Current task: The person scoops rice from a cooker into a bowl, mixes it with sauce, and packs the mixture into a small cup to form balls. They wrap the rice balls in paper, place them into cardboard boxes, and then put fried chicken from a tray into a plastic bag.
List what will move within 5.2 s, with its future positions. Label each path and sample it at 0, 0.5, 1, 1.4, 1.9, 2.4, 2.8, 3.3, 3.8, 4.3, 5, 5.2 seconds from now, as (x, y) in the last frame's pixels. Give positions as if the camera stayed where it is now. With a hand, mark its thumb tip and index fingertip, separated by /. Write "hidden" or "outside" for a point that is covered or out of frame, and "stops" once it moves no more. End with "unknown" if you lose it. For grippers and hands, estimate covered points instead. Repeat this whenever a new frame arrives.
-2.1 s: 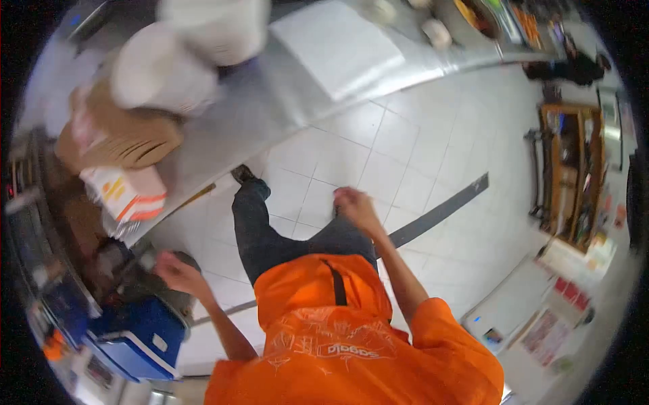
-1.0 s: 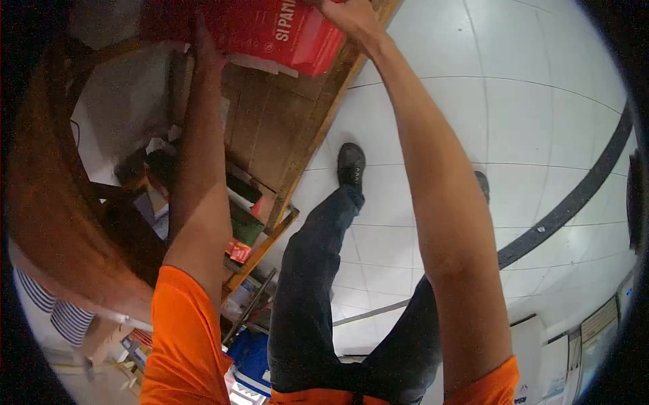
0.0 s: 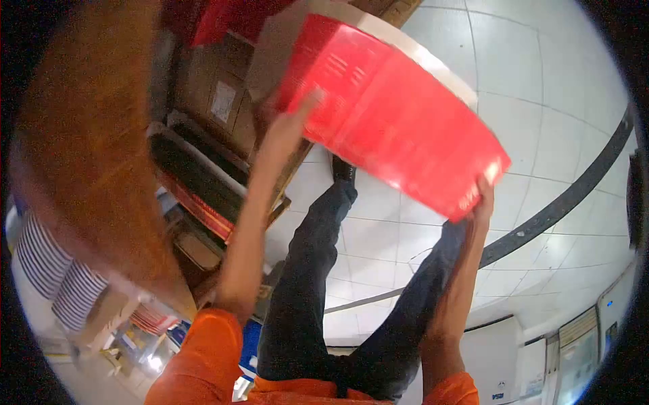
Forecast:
tall stack of red cardboard boxes: (385, 116) hidden hidden (103, 371) (96, 363) (88, 350) (87, 350) (85, 352) (87, 359) (87, 326) (93, 330) (91, 318)

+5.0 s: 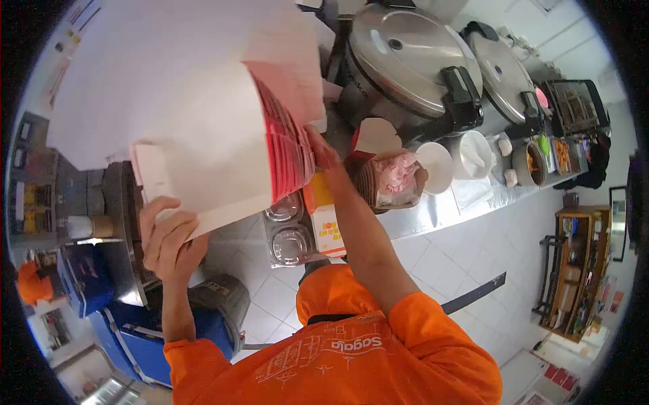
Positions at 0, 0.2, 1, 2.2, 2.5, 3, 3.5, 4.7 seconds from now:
tall stack of red cardboard boxes: (223, 147) (224, 131) (247, 131) (239, 150) (236, 157) (239, 162) (229, 164) (229, 164)
left hand: (206, 212)/(196, 218) (208, 195)/(195, 198) (230, 169)/(215, 168) (290, 155)/(229, 113) (286, 155)/(226, 114) (288, 156)/(234, 116) (286, 155)/(237, 115) (283, 153)/(235, 119)
right hand: (304, 124)/(288, 133) (304, 129)/(291, 126) (320, 124)/(311, 123) (238, 108)/(242, 108) (246, 99)/(248, 104) (253, 98)/(260, 96) (244, 104)/(232, 98) (235, 110)/(250, 103)

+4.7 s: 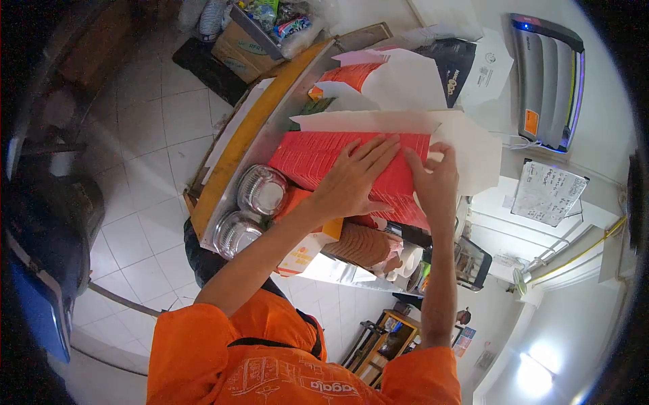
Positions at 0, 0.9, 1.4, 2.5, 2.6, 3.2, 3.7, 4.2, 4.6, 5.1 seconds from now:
tall stack of red cardboard boxes: (350, 167) (362, 175) (455, 242) hidden hidden hidden hidden hidden hidden hidden
short stack of red cardboard boxes: hidden hidden (472, 285) (409, 315) (414, 312) (438, 306) (429, 308) (427, 302) (429, 308) (381, 260)
red and white cardboard box: hidden hidden hidden (414, 322) (415, 311) (415, 275) stops
red and white cardboard box: hidden hidden hidden hidden hidden hidden (419, 314) (411, 288) stops
left hand: (390, 207)/(396, 144) (393, 214)/(399, 154) (460, 313)/(511, 279) (401, 321)/(419, 315) (405, 319)/(422, 311) (427, 310)/(440, 305) (418, 314)/(426, 308) (417, 307)/(428, 300) (417, 315)/(424, 319) (366, 270)/(367, 272)
right hand: (413, 148)/(414, 151) (422, 164)/(417, 161) (492, 292)/(490, 279) (422, 334)/(422, 333) (423, 318)/(423, 318) (436, 307)/(436, 304) (424, 314)/(422, 313) (412, 289)/(411, 288) (417, 293)/(417, 291) (392, 275)/(401, 269)

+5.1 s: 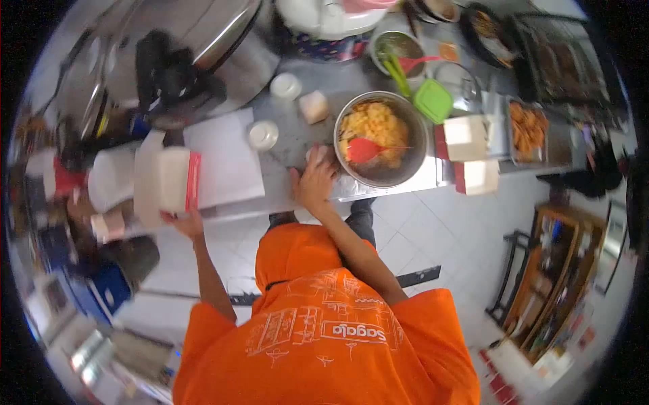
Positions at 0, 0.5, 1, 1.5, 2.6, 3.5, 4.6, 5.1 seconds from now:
paper-wrapped rice ball: (320, 157) (322, 208) (477, 172) (468, 171) stops
paper-wrapped rice ball: (314, 106) (314, 106) (308, 99) (298, 118) (460, 133) hidden (471, 136) (471, 136)
clear plastic glove-like bag: (492, 49) (492, 49) (492, 49) (492, 49) (492, 49) (515, 122) (529, 166) (526, 162)
left hand: (193, 201)/(159, 210) (279, 138)/(268, 125) (320, 109)/(308, 83) (322, 110)/(287, 103) (450, 139)/(441, 138) (557, 168)/(564, 160) (557, 185)/(560, 179) (559, 186)/(562, 180)
right hand: (298, 174)/(315, 148) (329, 206)/(328, 186) (477, 176)/(488, 164) (499, 185)/(504, 175) (476, 138)/(468, 131) (564, 175)/(568, 173) (557, 176)/(556, 168) (566, 169)/(561, 160)

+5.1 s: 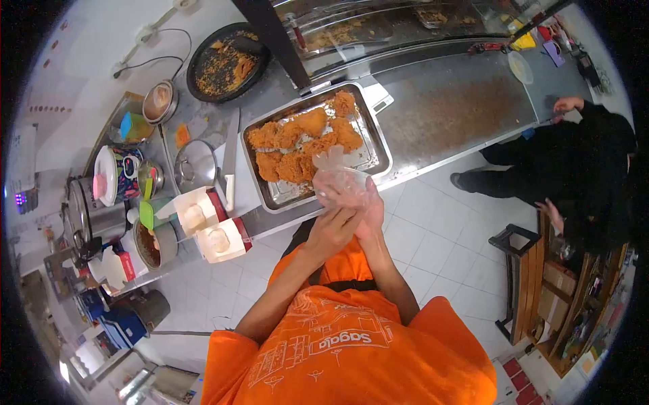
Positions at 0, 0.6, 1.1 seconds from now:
clear plastic glove-like bag: (340, 184) (355, 176) (334, 173)
left hand: (352, 224)/(360, 209) (354, 213)/(354, 206) (339, 227)/(340, 220)
right hand: (368, 178)/(339, 168) (378, 165)/(354, 153) (327, 159)/(306, 142)

